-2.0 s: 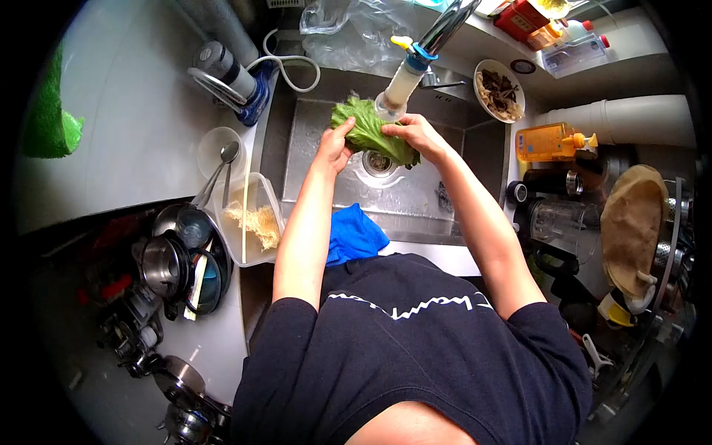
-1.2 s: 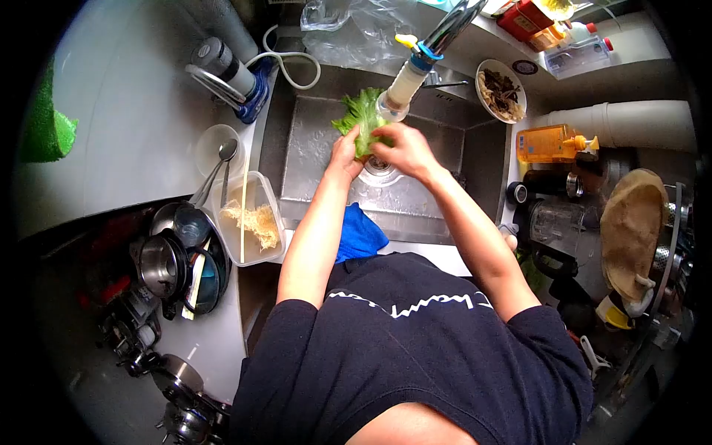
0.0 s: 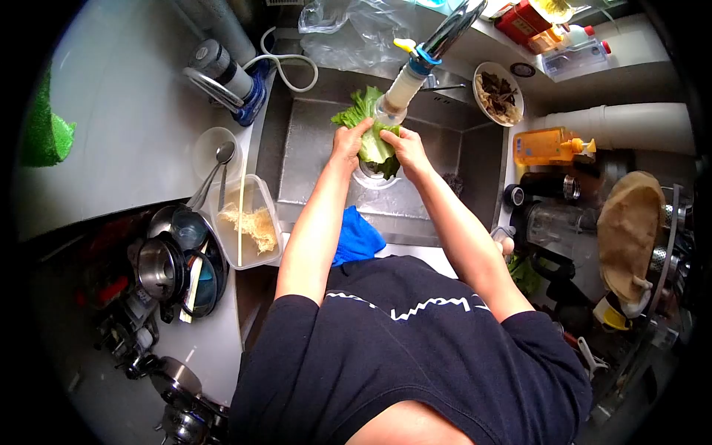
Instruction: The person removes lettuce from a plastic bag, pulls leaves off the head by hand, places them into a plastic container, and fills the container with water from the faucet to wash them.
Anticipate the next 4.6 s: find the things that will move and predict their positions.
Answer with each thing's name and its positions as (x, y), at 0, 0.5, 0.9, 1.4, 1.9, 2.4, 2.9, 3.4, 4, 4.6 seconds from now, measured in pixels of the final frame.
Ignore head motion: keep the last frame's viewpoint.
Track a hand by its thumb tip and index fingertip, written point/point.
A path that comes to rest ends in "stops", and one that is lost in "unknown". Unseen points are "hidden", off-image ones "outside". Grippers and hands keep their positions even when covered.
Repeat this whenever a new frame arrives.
green lettuce leaves: (370, 128) (367, 121) (359, 117) (359, 126) (369, 131) (383, 144) (388, 150) (386, 150) (376, 145) (377, 147)
left hand: (369, 117)/(372, 118) (372, 128)/(371, 126) (370, 128)/(371, 126) (373, 137)/(372, 133) (359, 133)/(358, 132) (363, 122)/(368, 122) (373, 128)/(376, 123) (364, 119)/(366, 117) (351, 112)/(366, 113) (359, 111)/(365, 115)
right hand: (381, 132)/(377, 131) (382, 129)/(377, 130) (372, 143)/(373, 146) (374, 124)/(369, 121) (382, 120)/(379, 118) (389, 143)/(386, 135) (393, 154)/(389, 143) (393, 156)/(388, 146) (386, 150)/(383, 147) (385, 143)/(383, 144)

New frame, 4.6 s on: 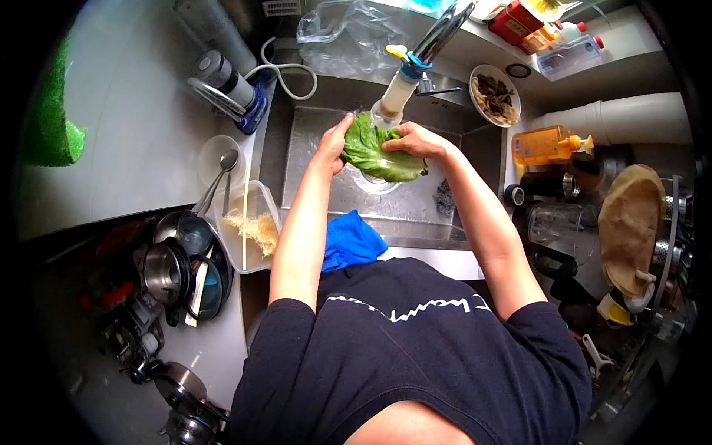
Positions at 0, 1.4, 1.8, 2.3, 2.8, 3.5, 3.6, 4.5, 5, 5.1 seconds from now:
green lettuce leaves: (376, 151) (354, 149) (359, 156) (360, 156) (362, 175) (364, 168) (365, 164) (362, 164) (359, 157) (359, 153)
left hand: (357, 117)/(364, 121) (331, 128)/(329, 129) (349, 127)/(356, 127) (371, 125)/(372, 128) (365, 122)/(367, 132) (374, 129)/(372, 130) (368, 122)/(366, 127) (369, 119)/(366, 128) (369, 119)/(366, 121) (364, 115)/(357, 127)
right hand: (384, 147)/(382, 148) (382, 135)/(374, 117) (375, 142)/(368, 134) (382, 129)/(375, 130) (377, 148)/(371, 132) (379, 137)/(380, 141) (380, 136)/(382, 140) (375, 150)/(370, 139) (373, 133)/(371, 135) (374, 125)/(371, 128)

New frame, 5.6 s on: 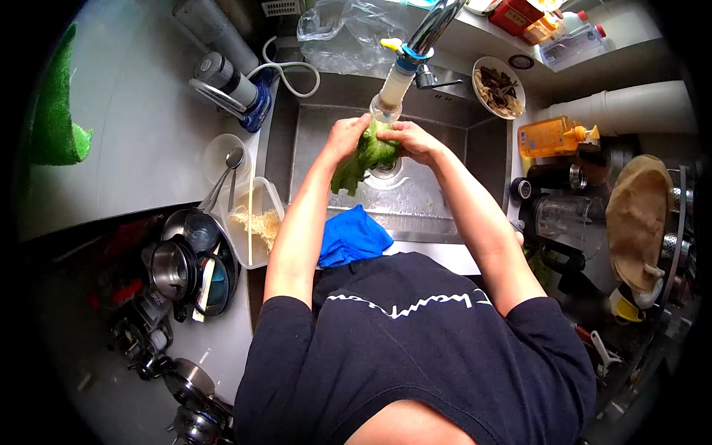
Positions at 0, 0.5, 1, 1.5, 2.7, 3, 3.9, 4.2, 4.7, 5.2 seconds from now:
green lettuce leaves: (365, 156) (364, 151) (344, 141) (340, 151) (376, 155) (382, 155) (382, 164) (375, 154) (362, 154) (377, 158)
left hand: (370, 121)/(374, 128) (368, 104)/(363, 113) (339, 105)/(337, 117) (334, 116)/(342, 122) (358, 118)/(370, 120) (365, 120)/(377, 120) (365, 123)/(377, 122) (364, 123)/(367, 121) (333, 130)/(338, 129) (356, 126)/(361, 125)
right hand: (379, 133)/(372, 132) (372, 127)/(369, 136) (381, 123)/(375, 125) (383, 113)/(375, 118) (384, 127)/(381, 130) (399, 120)/(387, 120) (387, 130)/(381, 122) (381, 126)/(377, 126) (370, 121)/(370, 123) (375, 120)/(373, 122)

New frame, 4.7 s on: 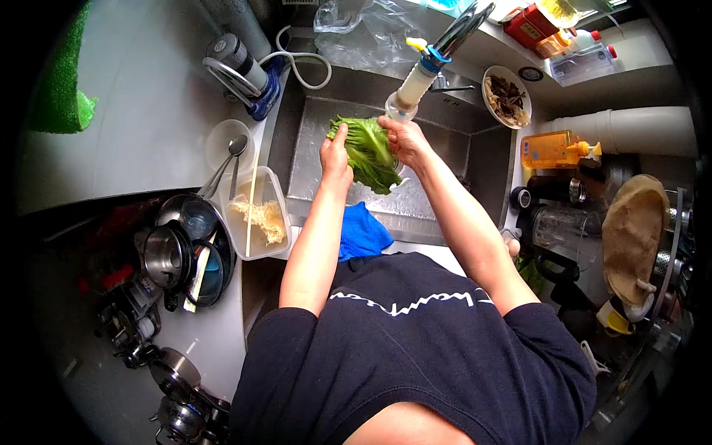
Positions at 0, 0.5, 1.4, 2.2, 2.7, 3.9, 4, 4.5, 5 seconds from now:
green lettuce leaves: (369, 151) (384, 157) (390, 154) (386, 173) (388, 167) (367, 133) (335, 159) (377, 156) (372, 151)
left hand: (343, 125)/(347, 124) (366, 122)/(371, 122) (373, 126)/(380, 121) (377, 136)/(380, 136) (377, 133)/(382, 131) (384, 136)/(369, 114) (394, 142)/(383, 117) (387, 122)/(385, 121) (384, 118)/(383, 117)
right hand: (380, 119)/(380, 121) (385, 118)/(383, 120) (409, 115)/(404, 107) (371, 123)/(378, 122) (386, 114)/(380, 116) (392, 106)/(390, 102) (392, 110)/(389, 104) (395, 132)/(392, 119) (388, 123)/(388, 119)

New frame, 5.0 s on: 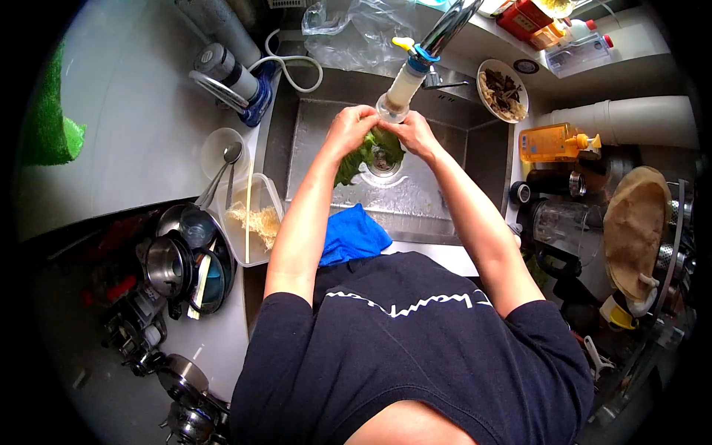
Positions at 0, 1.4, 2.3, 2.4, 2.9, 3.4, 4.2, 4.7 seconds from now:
green lettuce leaves: (366, 152) (379, 152) (385, 155) (385, 155) (360, 136) (385, 159) (384, 152) (390, 134)
left hand: (377, 119)/(377, 117) (372, 111)/(374, 113) (378, 121)/(378, 118) (378, 120)/(380, 119) (410, 156)/(404, 136) (378, 116)/(376, 122) (374, 112)/(364, 106) (351, 117)/(356, 115)
right hand: (382, 124)/(381, 120) (379, 125)/(375, 131) (384, 127)/(381, 130) (385, 128)/(383, 132) (388, 118)/(380, 118) (385, 127)/(383, 133) (381, 124)/(379, 125) (409, 113)/(403, 111)

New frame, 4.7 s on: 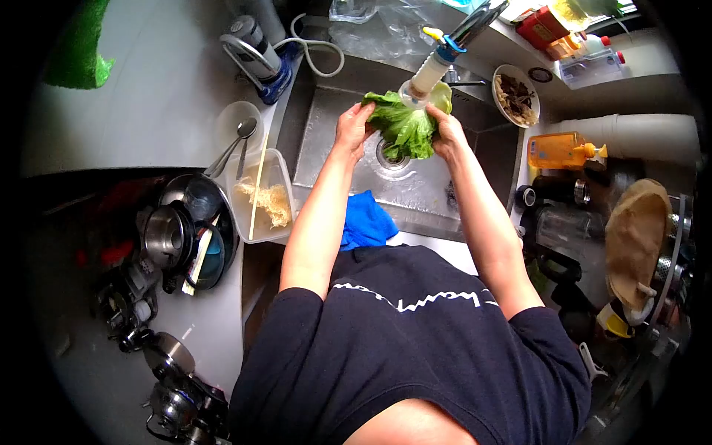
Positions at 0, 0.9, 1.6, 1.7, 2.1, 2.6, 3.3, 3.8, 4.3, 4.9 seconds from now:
green lettuce leaves: (406, 123) (396, 112) (386, 108) (378, 108) (389, 115) (378, 106) stops
pale wooden chopsticks: (257, 185) (257, 185) (257, 185) (257, 185) (257, 185) (257, 185) (257, 185) (255, 188) (205, 225) (209, 244)
left hand: (371, 102)/(375, 101) (369, 100)/(374, 106) (355, 113)/(350, 111) (365, 108)/(364, 105) (383, 111)/(374, 95) (373, 104)/(381, 99) (287, 186)/(275, 170) (258, 199)/(250, 192) (210, 243)/(204, 243) (216, 251)/(209, 243)
right hand: (426, 105)/(420, 104) (422, 106)/(414, 104) (403, 111)/(400, 102) (404, 117)/(397, 104) (412, 122)/(407, 108) (385, 117)/(390, 98) (400, 98)/(394, 89) (392, 103)/(391, 95) (409, 101)/(407, 89) (398, 99)/(400, 94)

